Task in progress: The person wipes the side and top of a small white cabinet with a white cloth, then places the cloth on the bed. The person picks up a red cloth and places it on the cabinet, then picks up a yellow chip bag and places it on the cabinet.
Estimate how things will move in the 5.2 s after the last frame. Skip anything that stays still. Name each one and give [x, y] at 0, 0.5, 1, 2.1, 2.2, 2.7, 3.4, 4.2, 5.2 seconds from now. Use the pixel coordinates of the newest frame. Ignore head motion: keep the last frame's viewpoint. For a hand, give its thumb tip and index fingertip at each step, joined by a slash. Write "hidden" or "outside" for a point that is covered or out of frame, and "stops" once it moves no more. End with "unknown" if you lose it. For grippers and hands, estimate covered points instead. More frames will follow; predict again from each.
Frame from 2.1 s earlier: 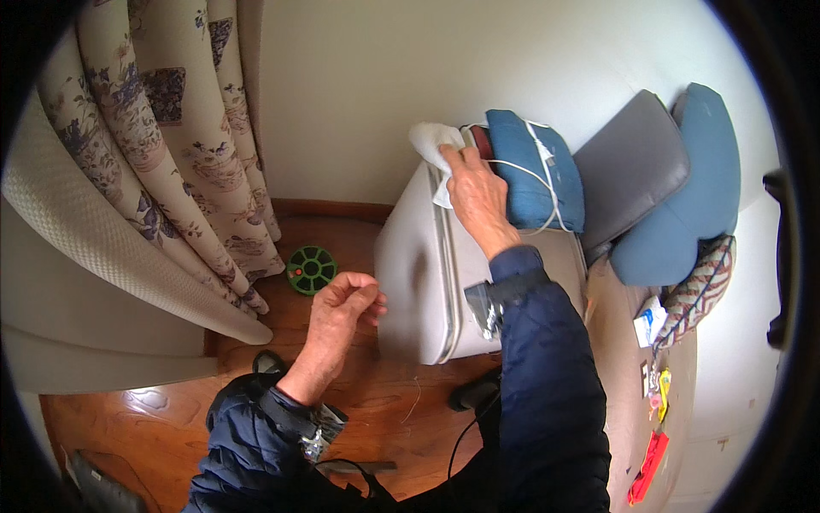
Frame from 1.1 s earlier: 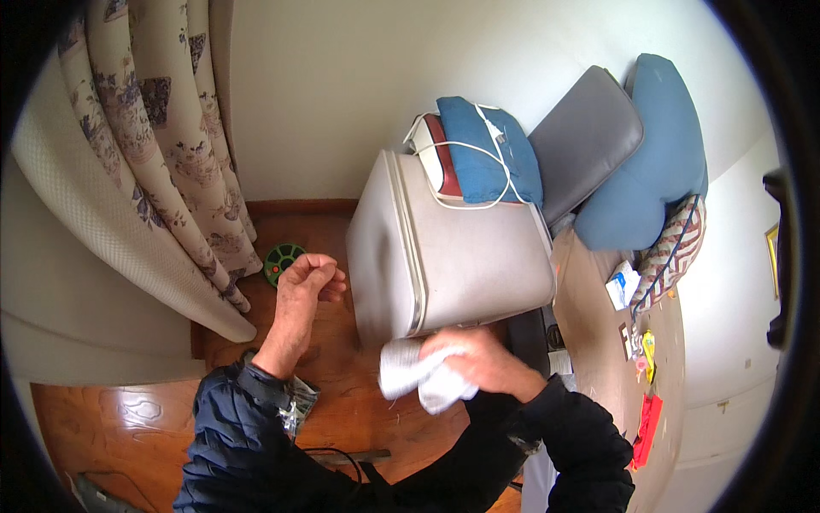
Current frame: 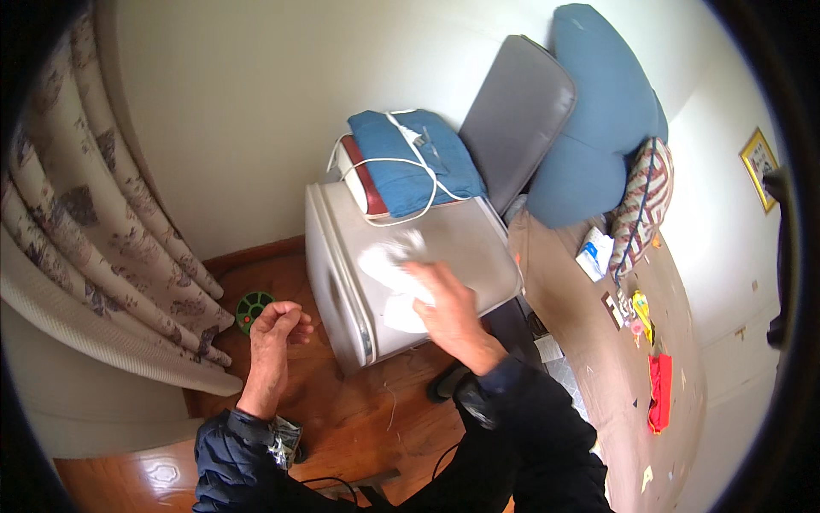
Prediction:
white cloth: [397, 276] [459, 227] [474, 215] [499, 302] [474, 337] [469, 324] [504, 283] [432, 358] [356, 356]
right hand: [419, 299]/[411, 265] [473, 243]/[464, 229] [488, 229]/[482, 217] [497, 315]/[509, 304] [485, 336]/[492, 327] [471, 320]/[488, 308] [503, 305]/[518, 283] [439, 352]/[442, 351] [371, 374]/[379, 352]

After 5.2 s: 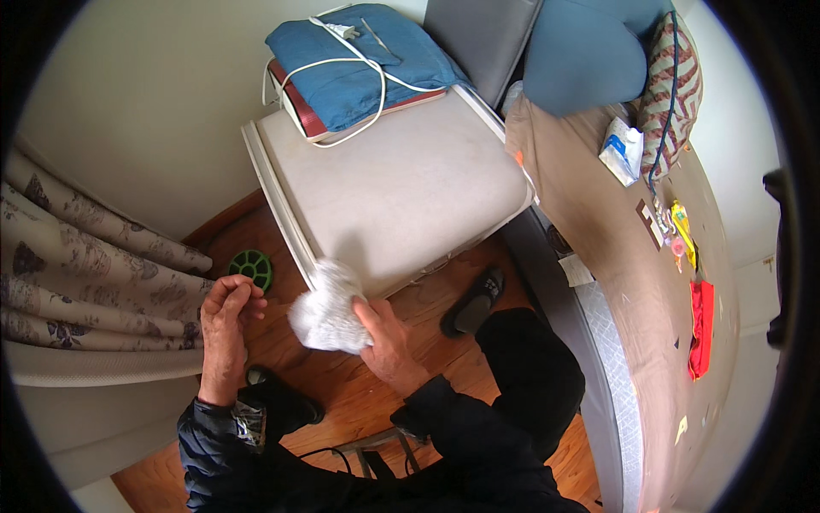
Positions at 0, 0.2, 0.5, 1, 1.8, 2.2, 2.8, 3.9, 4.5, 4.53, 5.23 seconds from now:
white cloth: [329, 312] [352, 335] [359, 350] [387, 339] [463, 284] [351, 362] [374, 331] [316, 374] [364, 375] [360, 370] [300, 309]
left hand: [243, 286]/[249, 284] [237, 290]/[245, 288] [241, 288]/[249, 287] [250, 281]/[257, 280] [242, 284]/[250, 282] [254, 281]/[260, 280] [252, 283]/[259, 281] [239, 290]/[248, 290] [231, 295]/[240, 295] [235, 298]/[245, 299] [278, 344]/[297, 318]
right hand: [352, 330]/[356, 304] [360, 335]/[367, 313] [366, 338]/[370, 318] [401, 328]/[392, 327] [474, 285]/[478, 274] [359, 346]/[359, 338] [377, 329]/[374, 319] [333, 378]/[327, 357] [369, 374]/[365, 354] [369, 373]/[364, 353] [323, 329]/[318, 295]

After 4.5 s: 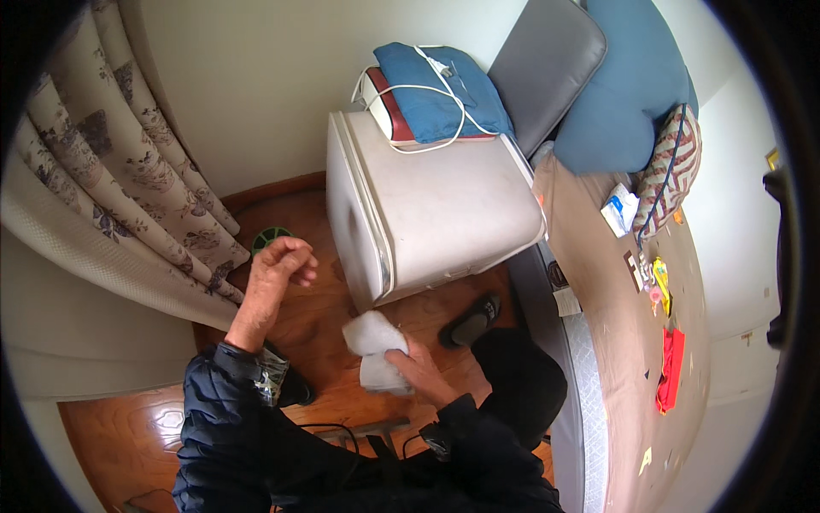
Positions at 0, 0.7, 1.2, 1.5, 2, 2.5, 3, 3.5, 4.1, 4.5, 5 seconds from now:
white cloth: [378, 349] [365, 269] [341, 271] [353, 299] [364, 261] [354, 272] [369, 275] [330, 269] [300, 272] [289, 172] [324, 184]
left hand: [303, 249]/[309, 253] [346, 290]/[359, 277] [325, 270]/[338, 250] [334, 289]/[354, 266] [351, 299]/[352, 243] [353, 299]/[357, 255] [319, 257]/[345, 248] [341, 280]/[348, 256] [298, 274]/[304, 261] [290, 164]/[280, 162] [329, 202]/[324, 186]
right hand: [387, 352]/[383, 335] [375, 294]/[381, 262] [365, 304]/[380, 267] [368, 305]/[367, 276] [357, 274]/[375, 247] [373, 253]/[386, 234] [418, 261]/[420, 244] [335, 321]/[329, 297] [395, 310]/[386, 288] [419, 289]/[412, 279] [412, 289]/[407, 278]

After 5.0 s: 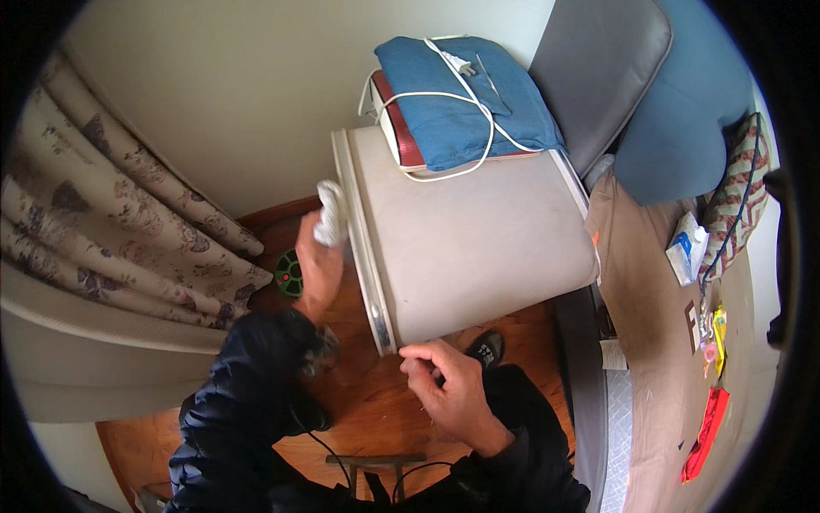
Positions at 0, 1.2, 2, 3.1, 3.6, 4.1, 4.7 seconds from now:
white cloth: [332, 214] [341, 223] [324, 214] [347, 287] [342, 218] [357, 283] [354, 313]
left hand: [338, 235]/[331, 217] [347, 237]/[342, 224] [322, 221]/[316, 208] [351, 297]/[344, 288] [345, 229]/[342, 221] [365, 289]/[362, 280] [352, 317]/[349, 304]
right hand: [411, 363]/[407, 350] [394, 364]/[387, 343] [407, 394]/[396, 368] [401, 408]/[391, 383] [423, 385]/[412, 362] [414, 379]/[408, 358] [415, 369]/[411, 354]

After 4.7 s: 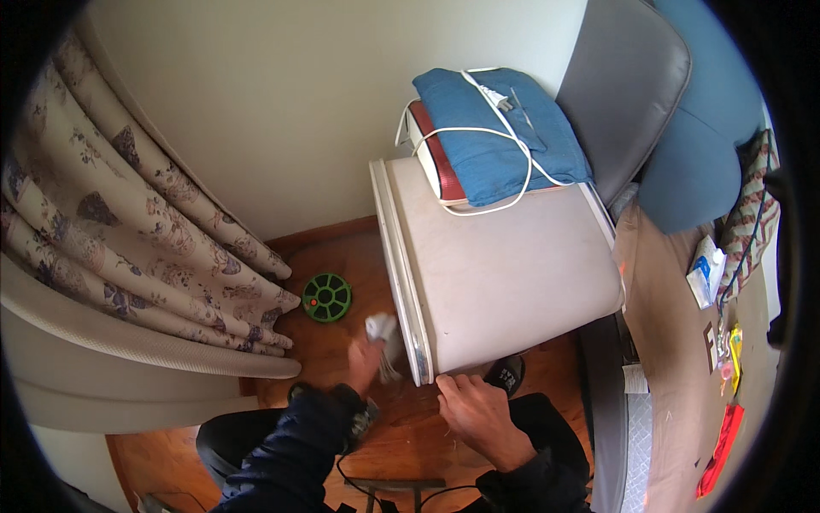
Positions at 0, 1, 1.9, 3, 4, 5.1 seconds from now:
white cloth: [383, 340] [400, 417] [352, 182] [347, 256] [399, 407] [406, 394]
left hand: [380, 344]/[378, 331] [390, 412]/[398, 396] [364, 196]/[358, 179] [345, 269]/[340, 246] [389, 395]/[390, 379] [400, 386]/[404, 371]

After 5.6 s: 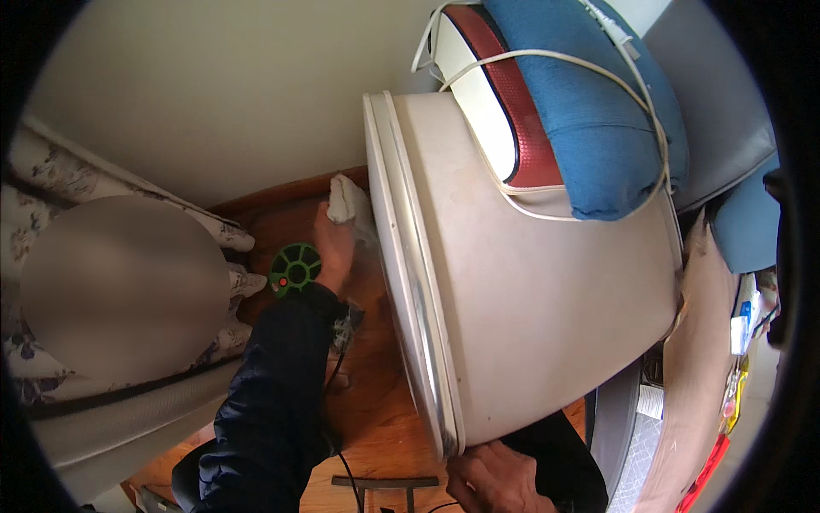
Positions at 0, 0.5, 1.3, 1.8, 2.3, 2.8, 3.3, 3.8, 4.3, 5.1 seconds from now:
white cloth: [350, 206] [363, 253] [334, 310] [414, 420] outside [573, 489] outside outside outside [336, 476]
left hand: [349, 215]/[345, 206] [375, 265]/[371, 253] [342, 331]/[329, 303] [402, 435]/[421, 426] outside/[338, 500] [321, 506]/[341, 483] outside outside outside/[258, 494] [342, 490]/[319, 447]
right hand: [458, 470]/[456, 462] [454, 474]/[471, 477] [473, 450]/[480, 450] [499, 447]/[510, 446] outside/[369, 509] outside/[556, 498] outside outside outside/[472, 511] [521, 459]/[519, 451]

